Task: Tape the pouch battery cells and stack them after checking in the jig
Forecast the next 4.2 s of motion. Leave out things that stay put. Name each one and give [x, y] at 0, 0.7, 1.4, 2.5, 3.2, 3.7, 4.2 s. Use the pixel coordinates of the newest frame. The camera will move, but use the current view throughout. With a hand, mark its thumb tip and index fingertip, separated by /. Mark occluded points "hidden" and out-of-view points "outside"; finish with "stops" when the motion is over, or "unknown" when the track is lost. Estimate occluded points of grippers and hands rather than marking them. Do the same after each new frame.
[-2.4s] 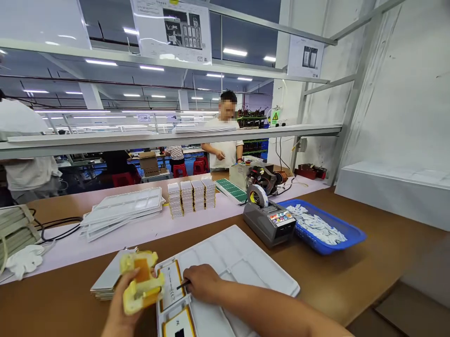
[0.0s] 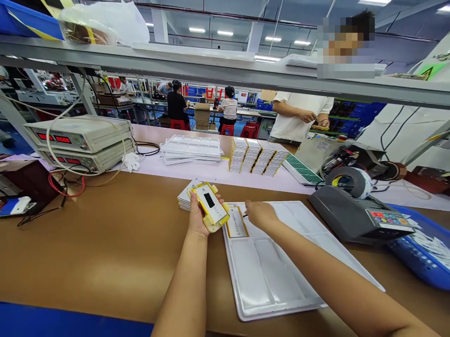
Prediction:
yellow plastic jig: [211, 210] [211, 209] [214, 212] [192, 178] [195, 175] [189, 178] [189, 178]
plain pouch battery cell: [236, 222] [247, 188] [214, 201] hidden hidden hidden hidden
empty white plastic tray: [288, 255] [288, 255] [288, 255] [288, 255] [288, 255] [279, 240] [279, 240]
thin black pick tool: [245, 215] [253, 210] [263, 204] [273, 213] [272, 208] [297, 200] [322, 225]
left hand: [192, 192]/[213, 190] [190, 193]/[213, 190] [195, 195]/[213, 188] [207, 179]/[200, 170] [220, 174]/[203, 161] [241, 215]/[229, 209] [239, 210]/[238, 211]
right hand: [248, 212]/[247, 211] [244, 187]/[244, 187] [263, 198]/[268, 206] [276, 214]/[273, 217] [276, 211]/[273, 212] [298, 203]/[293, 207] [324, 231]/[315, 223]

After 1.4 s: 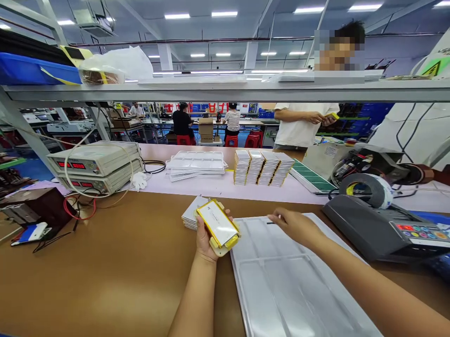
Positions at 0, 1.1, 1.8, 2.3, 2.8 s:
yellow plastic jig: [220, 232] [196, 196] [200, 192] [193, 196] [193, 196]
empty white plastic tray: [299, 279] [299, 279] [299, 279] [292, 262] [292, 262]
thin black pick tool: [271, 222] [284, 230] [283, 224] [309, 215] [343, 243]
left hand: [199, 216]/[217, 207] [211, 197]/[204, 188] [224, 191]/[207, 178] [248, 234]/[236, 227] [245, 230]/[244, 231]
right hand: [270, 215]/[278, 223] [288, 232]/[285, 235] [288, 228]/[284, 229] [311, 219]/[306, 223] [346, 250]/[335, 241]

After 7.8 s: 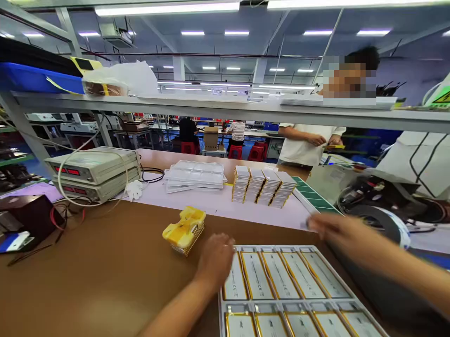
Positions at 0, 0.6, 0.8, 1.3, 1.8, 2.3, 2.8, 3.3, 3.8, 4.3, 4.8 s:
yellow plastic jig: [184, 227] [195, 208] [239, 255] [234, 254] [236, 252] [235, 251] [236, 252] [235, 252] [236, 251] [237, 253] [239, 253]
thin black pick tool: [307, 225] [307, 307] outside outside outside [423, 323] [384, 324] [434, 329] outside outside [344, 313]
strip of double-sided tape: hidden hidden hidden hidden outside outside [391, 333] [397, 335] stops
left hand: [229, 251]/[232, 242] [210, 211]/[209, 213] [236, 253]/[257, 258] [249, 249]/[253, 241] [252, 249]/[255, 240] [250, 250]/[254, 242] [249, 248]/[250, 244] [251, 251]/[254, 243] [252, 250]/[253, 241] [253, 251]/[256, 246] [254, 252]/[258, 248]
right hand: [317, 219]/[319, 229] outside outside/[303, 335] outside outside outside outside/[373, 319] [429, 310]/[406, 296] outside outside outside/[335, 303]

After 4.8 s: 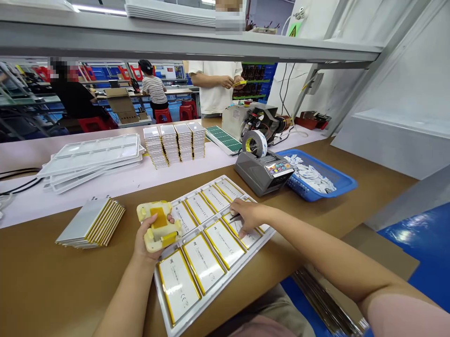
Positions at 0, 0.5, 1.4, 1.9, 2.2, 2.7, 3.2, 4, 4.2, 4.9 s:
thin black pick tool: [236, 218] hidden hidden [220, 226] [250, 207] [294, 179] [258, 201] [196, 239] [202, 249] [208, 224]
strip of double-sided tape: hidden hidden [261, 186] [225, 241] [225, 250] stops
strip of double-sided tape: hidden hidden hidden hidden hidden [281, 180] [253, 206] [200, 255] [207, 264] [203, 269]
right hand: [242, 236]/[232, 216] [291, 172]/[289, 165] [256, 193]/[257, 196] [218, 236]/[212, 223] [278, 176]/[274, 168] [288, 177]/[287, 171] unknown

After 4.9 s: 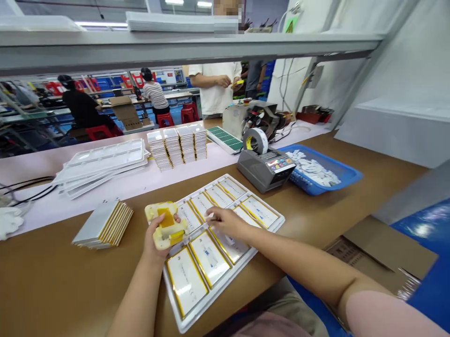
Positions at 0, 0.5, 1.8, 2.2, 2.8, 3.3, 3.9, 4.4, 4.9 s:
thin black pick tool: [213, 221] [296, 167] [187, 268] [189, 254] [188, 256] [187, 264] [209, 240] [207, 238] [208, 236]
left hand: [167, 216]/[174, 214] [168, 215]/[173, 209] [161, 220]/[169, 218] [157, 222]/[164, 216] [161, 220]/[169, 217] [161, 218]/[170, 215] stops
right hand: [213, 220]/[209, 215] [290, 163]/[286, 159] [183, 283]/[183, 260] [182, 262]/[189, 259] [186, 270]/[188, 264] [186, 279]/[188, 270] [210, 257]/[212, 250] [207, 255]/[209, 247] [208, 254]/[211, 244]

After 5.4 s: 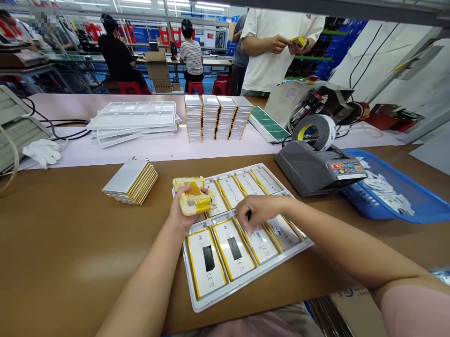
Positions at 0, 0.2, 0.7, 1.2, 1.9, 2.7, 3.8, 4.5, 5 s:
thin black pick tool: [248, 215] [255, 207] [259, 208] [277, 199] [281, 203] [293, 196] [418, 170] [317, 215] hidden
strip of double-sided tape: [278, 230] [278, 230] [278, 230] [278, 230] [275, 225] [269, 227] stops
strip of double-sided tape: [259, 240] [259, 240] [258, 234] [253, 233] stops
left hand: [191, 185]/[200, 184] [192, 185]/[201, 183] [193, 184]/[202, 183] [194, 183]/[202, 182] [196, 184]/[201, 182] [197, 184]/[203, 180] [201, 185]/[206, 180] [196, 185]/[201, 183] [194, 186]/[200, 183]
right hand: [246, 237]/[249, 228] [253, 222]/[256, 214] [256, 224]/[259, 216] [271, 212]/[275, 207] [276, 218]/[278, 212] [296, 210]/[296, 202] [406, 172]/[430, 175] [318, 214]/[319, 218] [305, 208]/[303, 215]

